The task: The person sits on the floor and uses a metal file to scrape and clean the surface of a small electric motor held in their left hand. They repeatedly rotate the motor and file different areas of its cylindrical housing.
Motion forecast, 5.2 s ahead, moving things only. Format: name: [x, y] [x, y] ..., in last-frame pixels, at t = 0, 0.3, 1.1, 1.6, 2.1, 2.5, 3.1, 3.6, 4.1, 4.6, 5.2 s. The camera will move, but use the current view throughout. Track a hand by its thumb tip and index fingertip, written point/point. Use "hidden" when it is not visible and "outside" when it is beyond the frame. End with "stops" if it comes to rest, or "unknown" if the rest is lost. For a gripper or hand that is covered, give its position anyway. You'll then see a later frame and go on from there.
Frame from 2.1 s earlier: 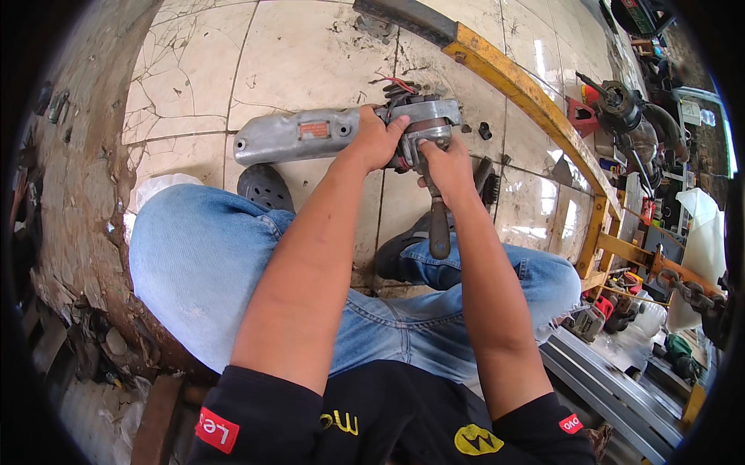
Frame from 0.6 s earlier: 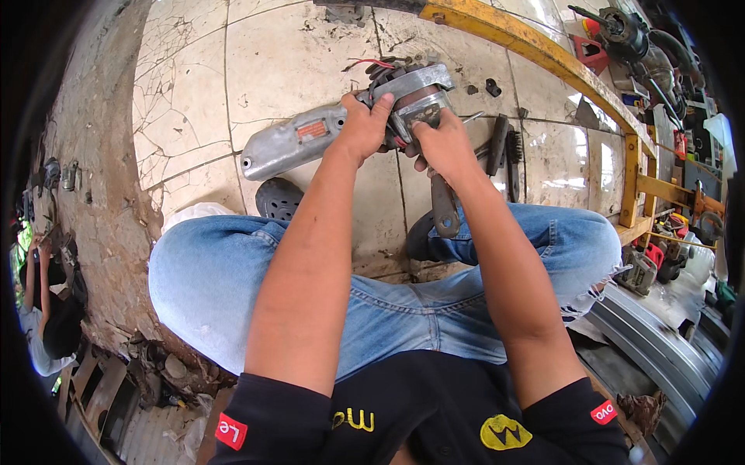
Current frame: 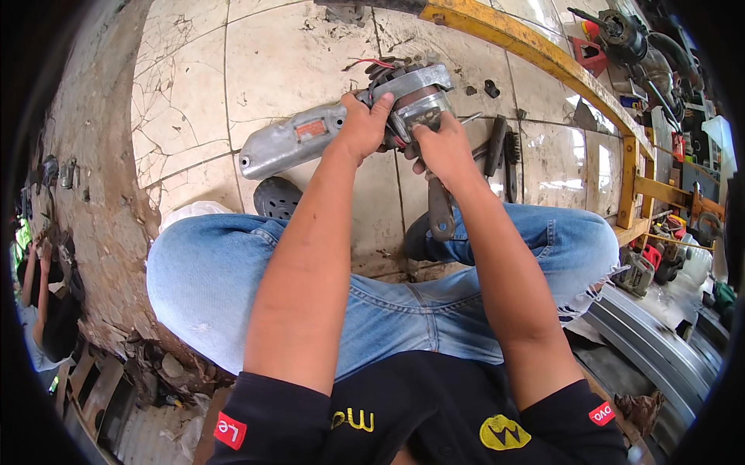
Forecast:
metal scraper with dark handle: [434, 174] [436, 173] [435, 170] [439, 172] [443, 178] [443, 168] [439, 166] [452, 183] [453, 182] [444, 171] [448, 173]
right hand: [420, 132]/[421, 133] [419, 128]/[421, 129] [418, 126]/[419, 127] [420, 126]/[422, 128] [423, 129]/[424, 128] [423, 121]/[424, 122] [422, 119]/[425, 120] [427, 135]/[436, 132] [426, 135]/[438, 129] [418, 121]/[431, 117] [422, 119]/[435, 116]

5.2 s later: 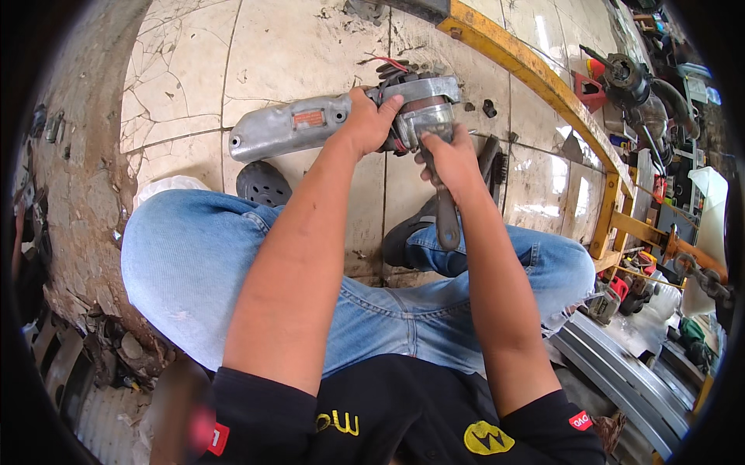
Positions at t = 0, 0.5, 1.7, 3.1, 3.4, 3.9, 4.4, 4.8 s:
metal scraper with dark handle: [441, 187] [443, 190] [448, 178] [450, 177] [446, 171] [448, 177] [445, 168] [449, 183]
right hand: [426, 130]/[437, 129] [423, 132]/[433, 131] [422, 162]/[413, 136] [427, 162]/[414, 134] [424, 158]/[413, 131] [424, 159]/[414, 131] [423, 151]/[419, 129] [438, 159]/[454, 140]

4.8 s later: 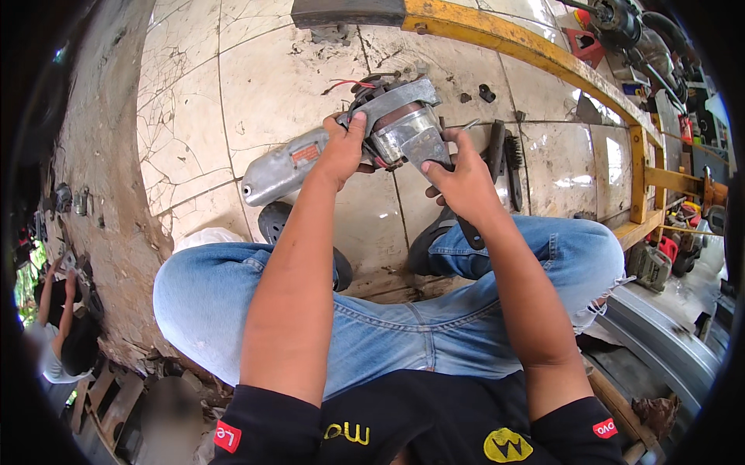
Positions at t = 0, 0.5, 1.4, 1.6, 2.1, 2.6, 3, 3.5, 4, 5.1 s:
metal scraper with dark handle: [447, 186] [418, 196] [421, 189] [422, 188] [422, 180] stops
right hand: [428, 165]/[444, 140] [397, 196]/[403, 155] [406, 184]/[391, 155] [409, 183]/[392, 155] [412, 177]/[392, 153] [405, 176]/[396, 157] [408, 176]/[396, 155] [411, 175]/[394, 153] stops

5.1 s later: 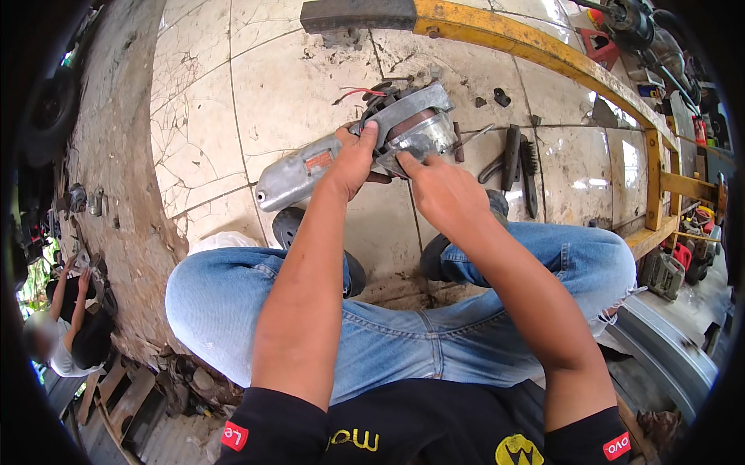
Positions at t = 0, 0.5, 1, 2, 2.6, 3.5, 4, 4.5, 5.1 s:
right hand: [426, 180]/[408, 157] [426, 181]/[408, 158] [427, 165]/[429, 150] [424, 188]/[414, 158] [418, 183]/[411, 159] [422, 179]/[419, 155] stops

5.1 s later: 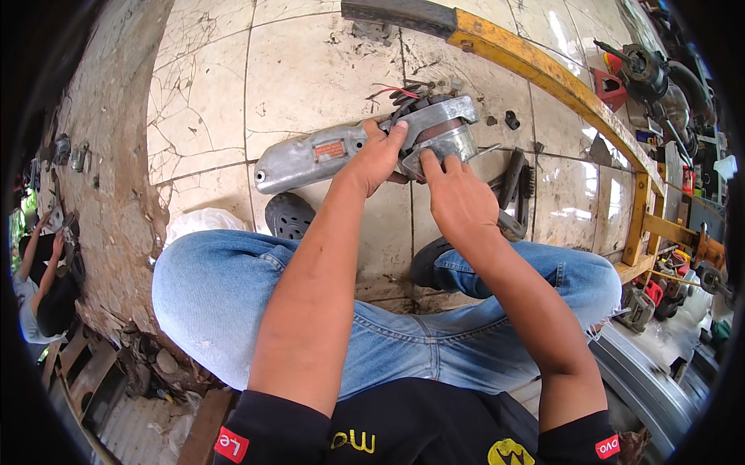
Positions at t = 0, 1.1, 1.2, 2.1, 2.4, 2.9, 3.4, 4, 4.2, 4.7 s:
metal scraper with dark handle: [462, 195] [472, 196] [473, 197] [467, 218] stops
right hand: [439, 186]/[434, 158] [453, 180]/[459, 161] [454, 180]/[462, 162] [446, 177]/[453, 173] stops

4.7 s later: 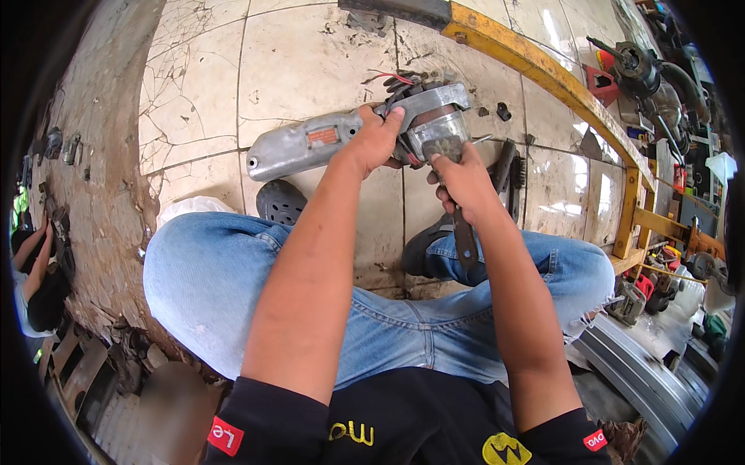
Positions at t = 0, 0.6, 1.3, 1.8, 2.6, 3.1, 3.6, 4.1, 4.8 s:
metal scraper with dark handle: [455, 201] [474, 194] [457, 189] [470, 192] [482, 169] [467, 205] [459, 208] [459, 209] [456, 197]
right hand: [437, 160]/[446, 157] [471, 151]/[464, 154] [456, 159]/[457, 148] [455, 155]/[462, 148] [443, 144]/[457, 124] [438, 197]/[456, 157] [443, 199]/[432, 172] [438, 197]/[431, 172] [437, 184]/[428, 162]

